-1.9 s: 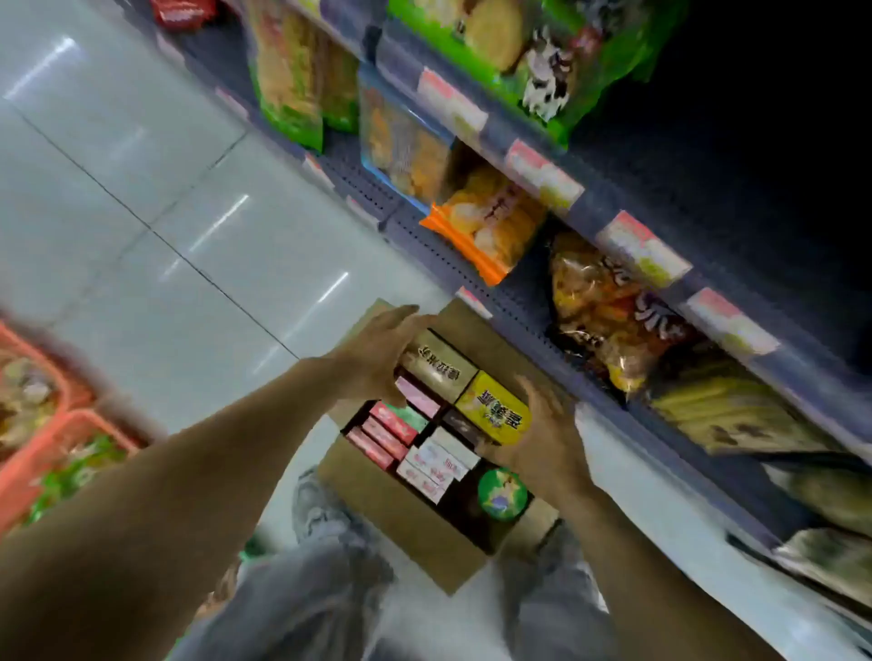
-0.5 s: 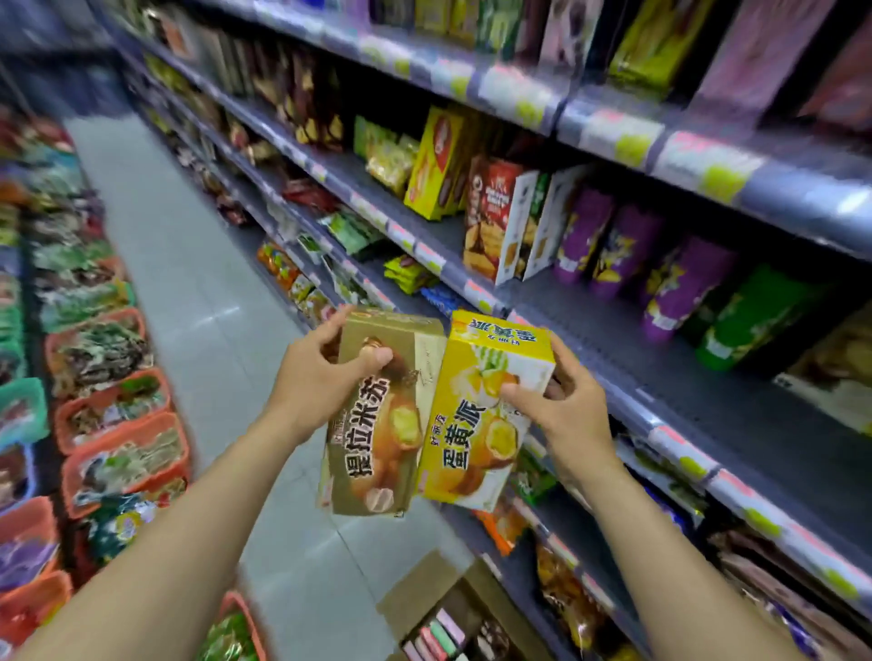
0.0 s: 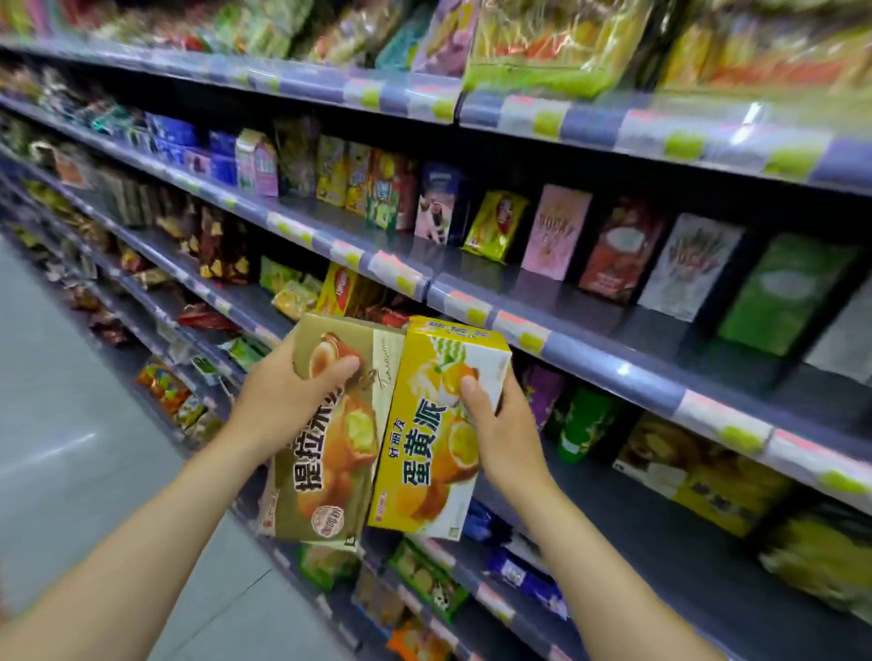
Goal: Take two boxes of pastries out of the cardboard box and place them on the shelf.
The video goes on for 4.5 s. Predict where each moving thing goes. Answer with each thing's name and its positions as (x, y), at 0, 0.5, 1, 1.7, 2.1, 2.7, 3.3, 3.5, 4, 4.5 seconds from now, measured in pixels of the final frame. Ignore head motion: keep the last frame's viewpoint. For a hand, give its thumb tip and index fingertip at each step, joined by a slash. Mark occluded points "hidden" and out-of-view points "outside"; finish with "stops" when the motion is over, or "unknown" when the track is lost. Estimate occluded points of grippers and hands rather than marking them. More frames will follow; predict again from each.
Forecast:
brown tiramisu pastry box: (327, 431) (502, 489) (517, 527) (627, 502) (664, 504) (671, 471) (667, 458) (671, 465) (652, 465) (652, 465)
yellow custard pie box: (436, 428) (617, 508) (623, 567) (729, 561) (761, 560) (758, 521) (753, 504) (757, 513) (720, 510) (720, 510)
left hand: (354, 357)/(343, 345) (518, 477)/(472, 388) (540, 505)/(496, 445) (631, 516)/(598, 445) (665, 545)/(627, 453) (670, 511)/(632, 437) (660, 504)/(621, 430) (657, 500)/(614, 426) (517, 544)/(505, 493) outside/(374, 640)
right hand: (458, 377)/(464, 352) (596, 507)/(636, 424) (615, 545)/(634, 512) (701, 556)/(762, 529) (723, 560)/(779, 529) (716, 525)/(788, 506) (711, 520)/(788, 510) (711, 529)/(795, 526) (552, 583)/(582, 557) outside

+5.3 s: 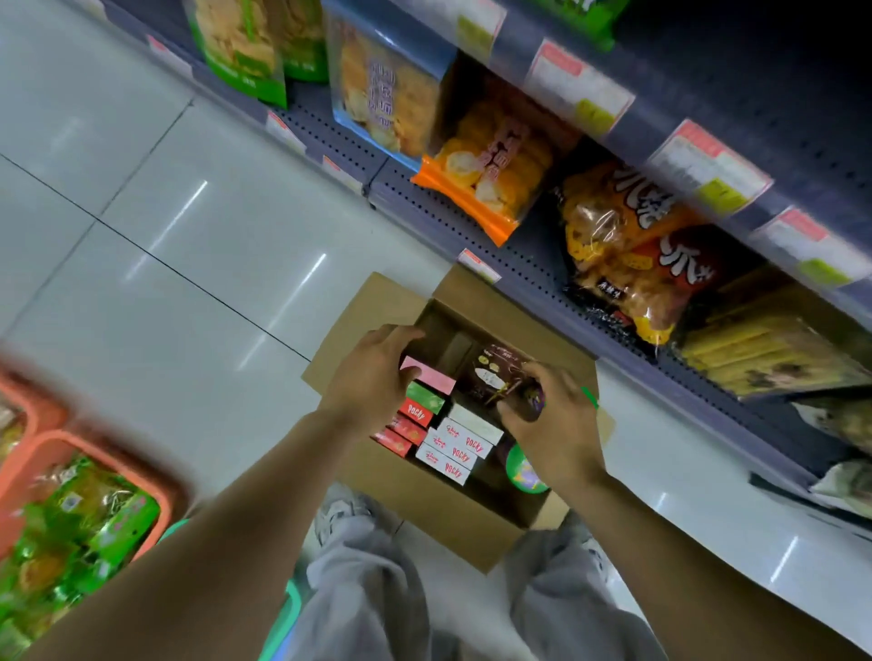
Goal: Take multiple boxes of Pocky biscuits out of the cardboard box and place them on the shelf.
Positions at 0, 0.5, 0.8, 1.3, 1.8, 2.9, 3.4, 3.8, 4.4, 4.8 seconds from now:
dark red Pejoy box: (391, 440) (391, 440) (415, 409) (415, 412) (406, 406) hidden hidden hidden hidden hidden
white Pocky box: (443, 465) (443, 465) (443, 451) (446, 441) (472, 433) hidden hidden hidden hidden hidden
left hand: (418, 368)/(421, 329) (385, 457)/(393, 442) (400, 422)/(419, 394) (407, 404)/(420, 370) (401, 418)/(410, 391) unknown
right hand: (502, 405)/(523, 370) (433, 482)/(443, 451) (441, 470)/(453, 437) (457, 463)/(463, 442) (471, 440)/(472, 416) unknown

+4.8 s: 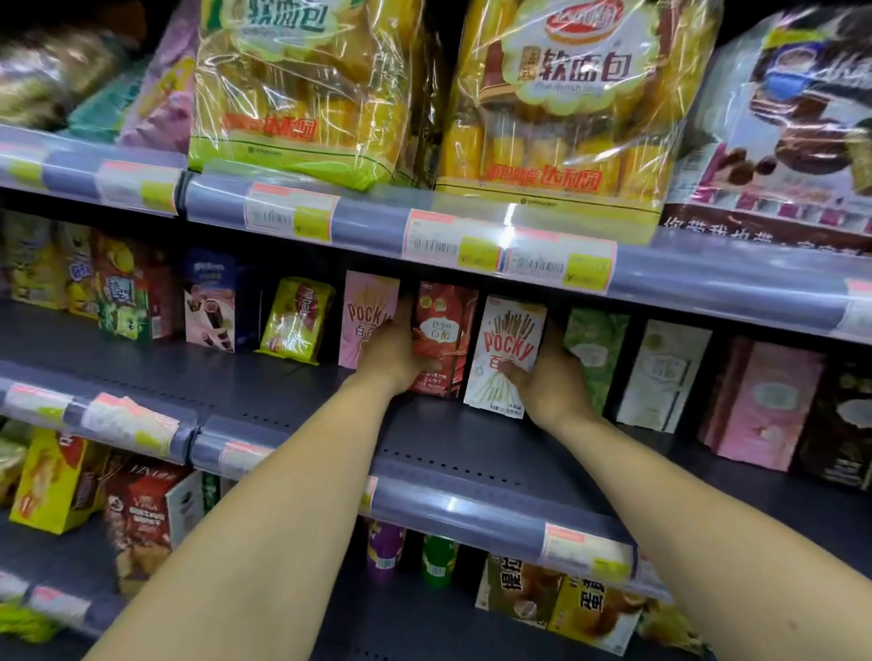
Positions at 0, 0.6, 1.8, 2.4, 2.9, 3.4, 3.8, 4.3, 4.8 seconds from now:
left hand: (445, 370)/(414, 300) (448, 378)/(423, 298) outside outside outside outside outside outside outside
right hand: (500, 365)/(535, 327) (495, 387)/(533, 319) outside outside outside outside outside outside outside

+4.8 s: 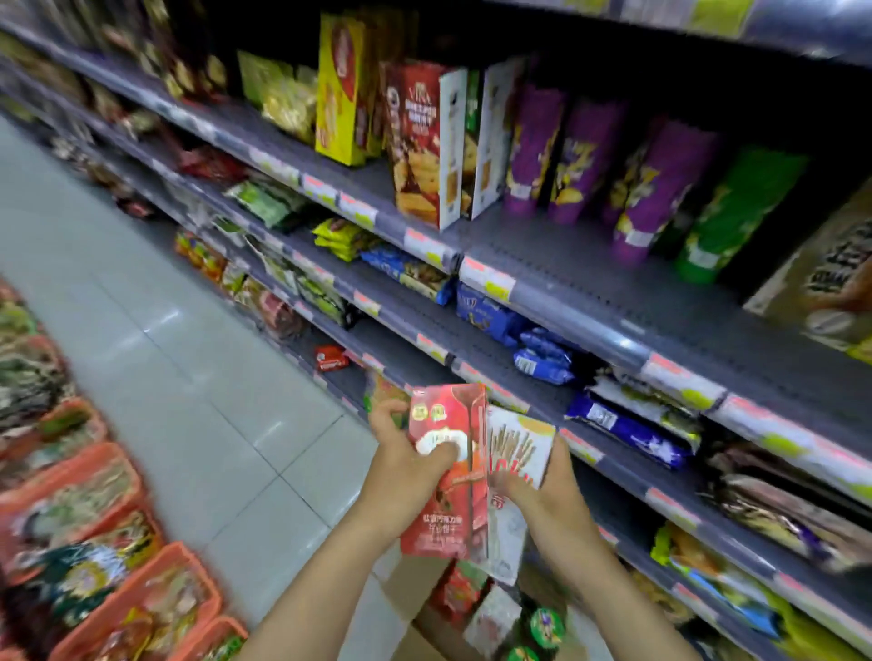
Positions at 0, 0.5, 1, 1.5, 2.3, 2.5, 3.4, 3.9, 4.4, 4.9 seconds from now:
dark red Pejoy box: (446, 470) (528, 193) outside outside outside outside outside stops
white Pocky box: (510, 491) (656, 250) outside outside outside outside outside stops
left hand: (456, 446)/(419, 412) (543, 156)/outside outside outside outside outside (648, 50)/outside (488, 465)/(473, 442) (466, 592)/(459, 570) (466, 618)/(462, 580)
right hand: (491, 468)/(512, 434) (648, 218)/(763, 93) outside outside outside outside (748, 52)/(786, 3) (529, 474)/(540, 454) (490, 603)/(500, 591) (480, 625)/(494, 597)

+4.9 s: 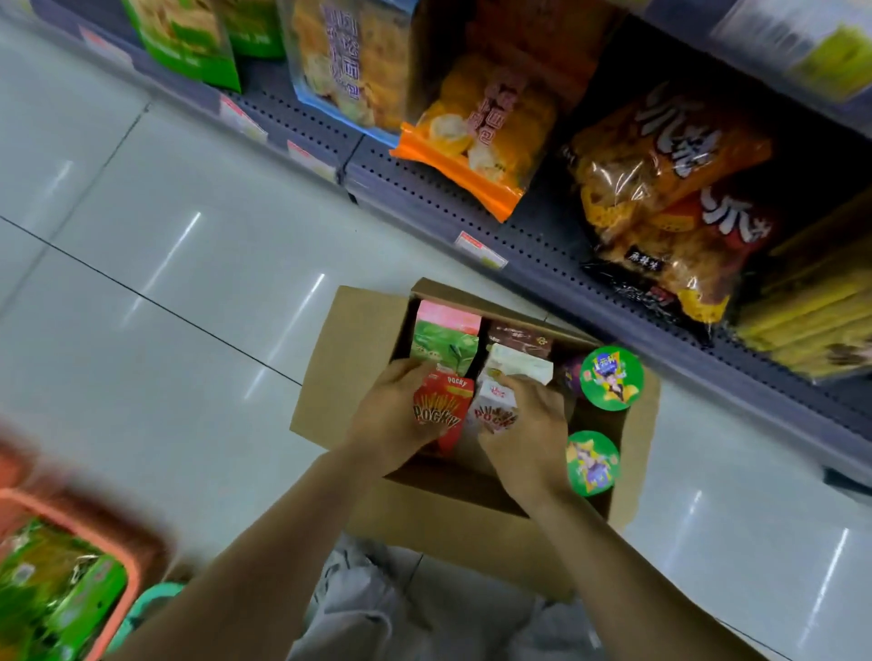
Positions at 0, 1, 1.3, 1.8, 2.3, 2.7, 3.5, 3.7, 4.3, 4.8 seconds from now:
bright red Pocky box: (440, 408) (443, 412) (427, 430) hidden hidden hidden hidden hidden hidden hidden
white Pocky box: (493, 412) (499, 413) (541, 398) hidden hidden hidden hidden hidden hidden hidden
left hand: (449, 427)/(435, 363) (460, 406)/(434, 372) (464, 384)/(403, 346) unknown
right hand: (479, 430)/(501, 381) (493, 407)/(503, 379) (520, 389)/(537, 348) unknown

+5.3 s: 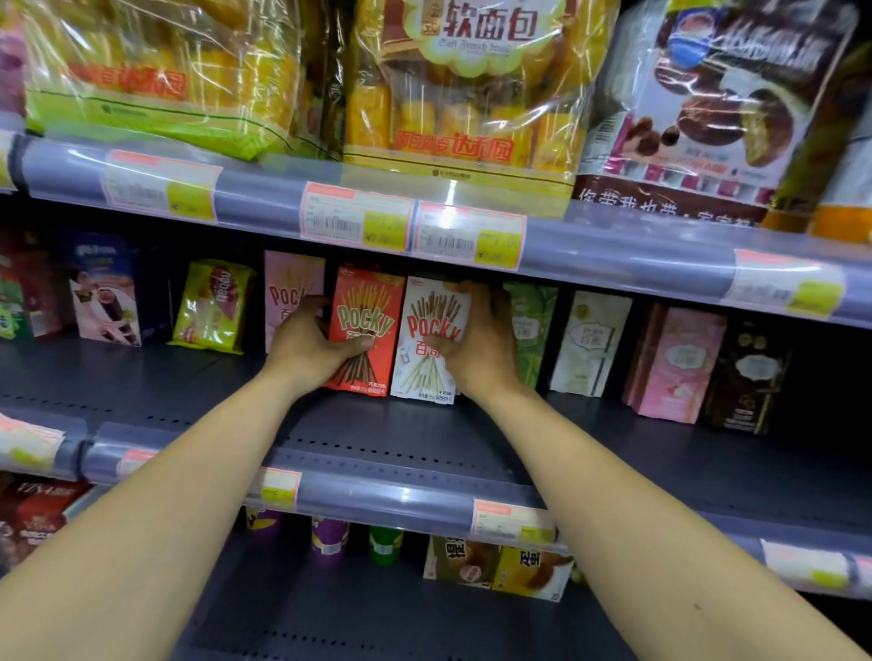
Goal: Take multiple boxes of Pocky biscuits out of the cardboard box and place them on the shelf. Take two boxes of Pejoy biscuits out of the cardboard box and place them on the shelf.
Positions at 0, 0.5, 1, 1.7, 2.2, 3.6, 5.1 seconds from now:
white Pocky box: (431, 339) (431, 341) (435, 319) stops
green Pejoy box: outside outside outside outside outside outside (522, 445)
cream white Pejoy box: outside outside outside outside outside outside (650, 487)
left hand: (374, 341)/(337, 307) (358, 341)/(309, 300) (258, 435)/(236, 393) outside outside outside (564, 434)/(498, 333)
right hand: (427, 335)/(456, 286) (439, 351)/(476, 300) (378, 456)/(406, 424) outside outside outside (628, 429)/(640, 397)

